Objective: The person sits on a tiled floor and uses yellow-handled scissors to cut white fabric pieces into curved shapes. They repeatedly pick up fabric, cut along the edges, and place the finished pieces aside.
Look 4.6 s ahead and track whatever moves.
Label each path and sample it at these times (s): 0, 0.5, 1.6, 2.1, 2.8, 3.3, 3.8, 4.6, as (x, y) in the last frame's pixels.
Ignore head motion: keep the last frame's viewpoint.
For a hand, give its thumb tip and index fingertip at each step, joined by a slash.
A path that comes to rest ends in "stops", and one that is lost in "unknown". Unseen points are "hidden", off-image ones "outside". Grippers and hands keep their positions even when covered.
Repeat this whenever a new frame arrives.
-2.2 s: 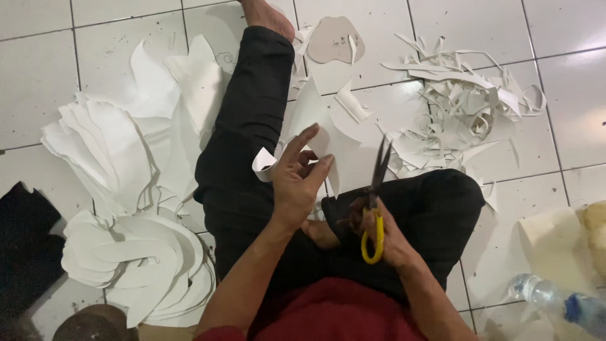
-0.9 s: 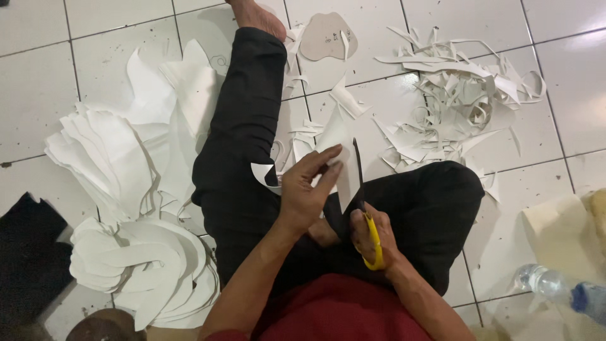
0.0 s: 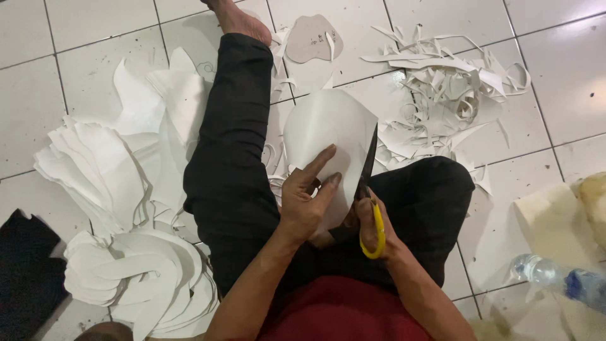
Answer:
yellow-handled scissors: (367, 194) (373, 183) (388, 194) (354, 214) (359, 206) (359, 202) (374, 193) (357, 212)
small curved white fabric piece: (329, 147) (333, 152) (333, 184) (308, 174) (337, 175) (322, 197) (309, 130) (306, 145)
left hand: (340, 177)/(333, 147) (338, 183)/(340, 152) (326, 170)/(326, 143) (309, 167)/(309, 155) (335, 184)/(337, 153) (334, 187)/(338, 171) (259, 138)/(249, 140) (312, 156)/(299, 127)
right hand: (361, 201)/(345, 211) (368, 186)/(354, 204) (350, 207)/(357, 196) (361, 232)/(341, 224) (349, 217)/(346, 222) (358, 209)/(349, 221) (365, 197)/(357, 210) (351, 220)/(341, 222)

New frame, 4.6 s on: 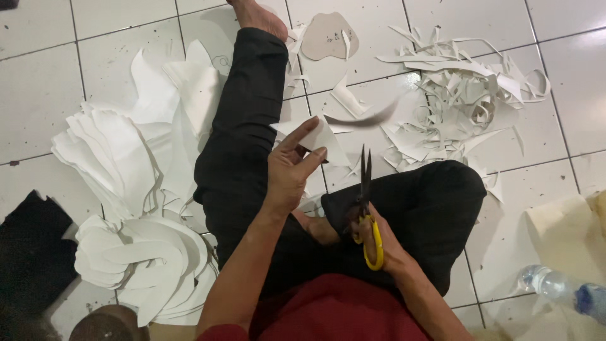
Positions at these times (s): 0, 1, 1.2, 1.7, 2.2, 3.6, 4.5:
small curved white fabric piece: (320, 139) (323, 143) (323, 143) (325, 145) (325, 144) (326, 134) (331, 144)
left hand: (326, 150)/(314, 121) (337, 164)/(319, 128) (333, 164)/(317, 127) (339, 167)/(327, 131) (341, 169)/(328, 132) (338, 172)/(326, 132) (331, 175)/(325, 125)
right hand: (361, 217)/(350, 219) (351, 220)/(343, 222) (362, 217)/(352, 221) (353, 218)/(342, 211) (357, 215)/(351, 226) (353, 220)/(342, 220) (351, 229)/(344, 225)

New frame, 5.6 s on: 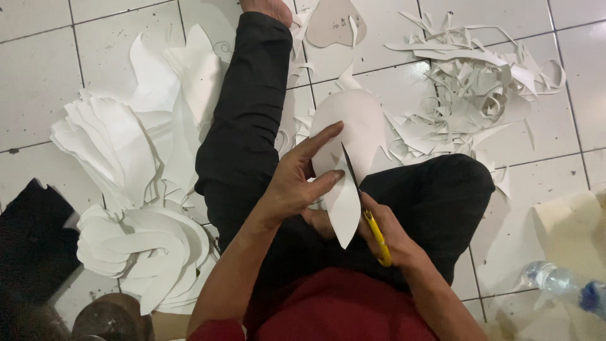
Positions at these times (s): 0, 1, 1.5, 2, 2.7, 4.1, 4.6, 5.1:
yellow-handled scissors: (363, 204) (373, 213) (366, 209) (369, 214) (368, 214) (369, 211) (368, 211) (374, 208)
small curved white fabric piece: (346, 156) (348, 175) (352, 178) (349, 176) (348, 176) (348, 161) stops
left hand: (340, 174)/(338, 122) (340, 176)/(350, 126) (345, 178)/(342, 125) (332, 166)/(347, 124) (333, 170)/(351, 128) (336, 165)/(348, 119) (336, 160)/(339, 122) (340, 169)/(351, 124)
right hand: (353, 218)/(348, 217) (369, 245)/(340, 210) (355, 232)/(355, 229) (363, 234)/(362, 233) (362, 227)/(360, 230) (362, 220)/(360, 232) (361, 220)/(359, 231) (366, 217)/(362, 232)

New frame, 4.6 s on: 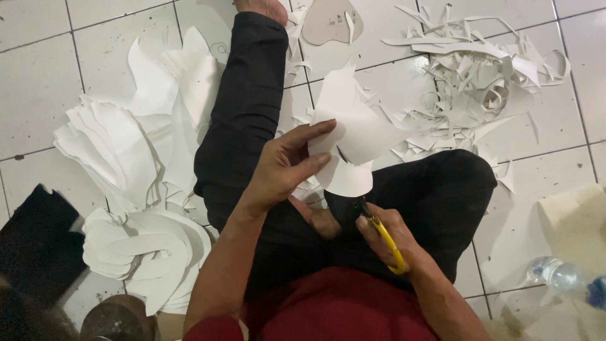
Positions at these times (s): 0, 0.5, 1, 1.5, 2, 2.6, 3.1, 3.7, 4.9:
yellow-handled scissors: (366, 210) (371, 208) (370, 209) (367, 209) (369, 202) (368, 197) (368, 192) stops
small curved white fabric piece: (336, 156) (338, 159) (336, 155) (339, 157) (342, 158) (343, 163) (346, 173) stops
left hand: (330, 160)/(333, 122) (334, 170)/(344, 124) (338, 169)/(331, 121) (346, 168)/(328, 123) (348, 173)/(332, 128) (343, 163)/(330, 124) (345, 173)/(337, 137) (348, 169)/(345, 139) (349, 177)/(356, 148)
right hand: (360, 219)/(358, 231) (363, 216)/(360, 231) (363, 214)/(361, 228) (356, 214)/(353, 226) (352, 208)/(349, 212) (347, 212)/(351, 196) (352, 204)/(351, 195) (358, 199)/(354, 196) (356, 212)/(365, 214)

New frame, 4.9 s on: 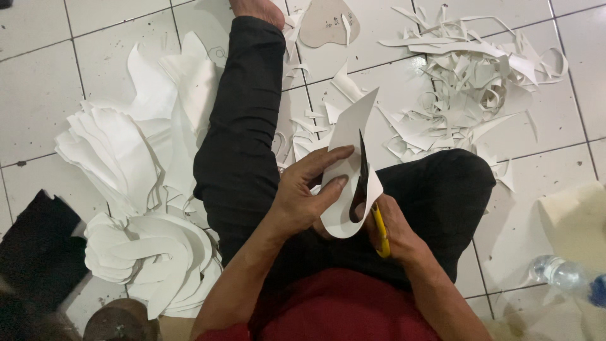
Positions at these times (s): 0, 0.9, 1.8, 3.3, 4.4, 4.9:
yellow-handled scissors: (368, 194) (370, 191) (332, 224) (389, 177) stops
small curved white fabric piece: (341, 175) (335, 176) (257, 189) (120, 274) (149, 267) (149, 267)
large white fabric sheet: (191, 100) (191, 100) (191, 100) (191, 100) (204, 134) (148, 138)
left hand: (345, 179)/(351, 150) (337, 186)/(348, 154) (271, 169)/(269, 153) (183, 279)/(152, 271) (170, 138)/(161, 137) outside
right hand: (353, 214)/(363, 215) (365, 222)/(367, 221) (329, 242)/(342, 244) (390, 173)/(376, 191) (383, 169)/(374, 191) (385, 170)/(377, 186)

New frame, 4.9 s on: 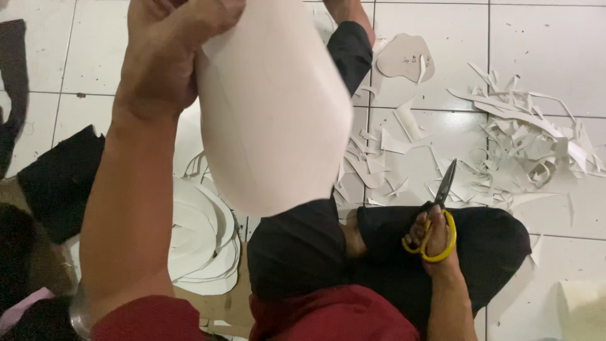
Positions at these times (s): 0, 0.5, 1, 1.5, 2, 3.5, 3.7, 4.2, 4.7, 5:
yellow-handled scissors: (437, 210) (437, 213) (435, 211) (437, 210) (437, 213) (476, 230) (470, 232) (447, 228) (421, 251) (421, 247)
large white fabric sheet: (273, 109) (294, 177) (302, 173) (300, 164) (300, 164) (374, 220) (376, 211) (379, 199) (364, 165) (360, 177)
left hand: (232, 9)/(217, 7) (255, 147)/(259, 132) (277, 136)/(272, 122) (314, 160)/(314, 152) (345, 222)/(328, 206) (327, 183)/(351, 192) (348, 196)/(350, 178) (377, 178)/(377, 152) (347, 171)/(347, 157) (347, 173)/(348, 162)
right hand: (438, 206)/(425, 219) (438, 207)/(418, 222) (435, 207)/(416, 220) (435, 207)/(417, 218) (436, 209)/(419, 222) (440, 235)/(452, 234) (437, 232)/(450, 228) (420, 234)/(426, 227) (422, 263)/(391, 237) (414, 253)/(402, 257)

